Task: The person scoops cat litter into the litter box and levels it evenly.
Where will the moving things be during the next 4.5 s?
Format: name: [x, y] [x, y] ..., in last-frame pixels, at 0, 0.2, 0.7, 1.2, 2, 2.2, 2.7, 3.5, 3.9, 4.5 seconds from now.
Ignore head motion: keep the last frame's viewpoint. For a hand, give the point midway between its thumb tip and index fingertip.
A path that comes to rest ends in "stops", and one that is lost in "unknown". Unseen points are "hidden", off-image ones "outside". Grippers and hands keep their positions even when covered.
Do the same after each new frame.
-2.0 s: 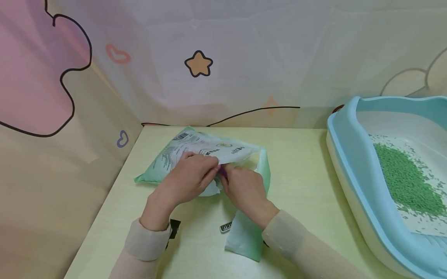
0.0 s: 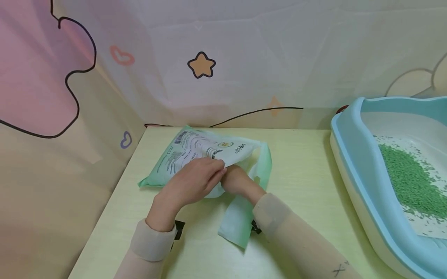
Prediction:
purple plastic scoop: hidden hidden [224, 167] [227, 167] [234, 173] [235, 174] [238, 175] [247, 183] [253, 186] [276, 189]
right hand: [221, 169] [220, 165] [227, 172] [235, 179] [251, 193] [251, 194] [254, 196] [269, 208] [278, 214] [302, 222]

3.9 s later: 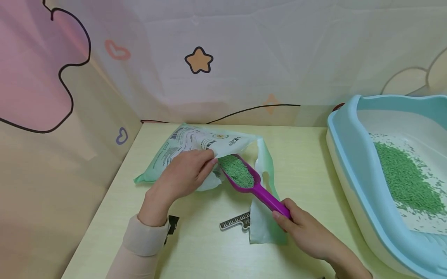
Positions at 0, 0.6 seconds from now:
purple plastic scoop: [250, 183] [273, 186]
right hand: [274, 211] [298, 218]

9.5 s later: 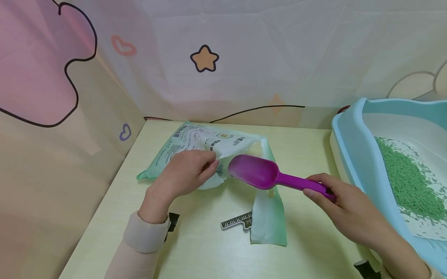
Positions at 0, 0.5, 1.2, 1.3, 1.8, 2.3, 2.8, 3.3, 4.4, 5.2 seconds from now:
purple plastic scoop: [272, 176] [248, 167] [237, 163] [236, 163] [233, 161] [231, 161] [230, 164] [228, 167] hidden [227, 166]
right hand: [300, 187] [270, 174] [251, 162] [251, 161] [246, 160] [238, 160] [227, 163] [223, 165] [223, 169] [233, 169]

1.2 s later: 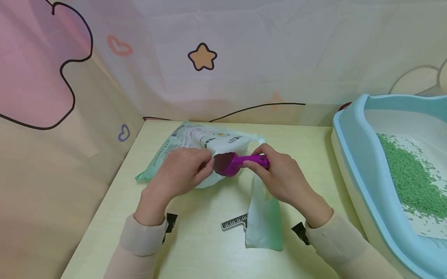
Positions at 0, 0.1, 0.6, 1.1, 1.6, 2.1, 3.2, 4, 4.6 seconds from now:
purple plastic scoop: [236, 163] [236, 163] [232, 161] [231, 161] [230, 164] [227, 167] hidden [226, 166] [235, 163]
left hand: [209, 164] [210, 164] [214, 166] [219, 167] stops
right hand: [251, 161] [251, 161] [246, 159] [238, 160] [227, 162] [222, 164] [223, 169] [232, 169] [250, 174]

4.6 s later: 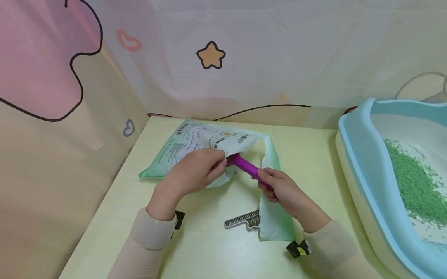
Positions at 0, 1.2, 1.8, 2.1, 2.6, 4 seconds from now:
purple plastic scoop: [240, 163] [241, 168] [245, 169] [251, 171] [261, 175] hidden
right hand: [255, 174] [257, 182] [264, 182] [271, 184] [285, 192] unknown

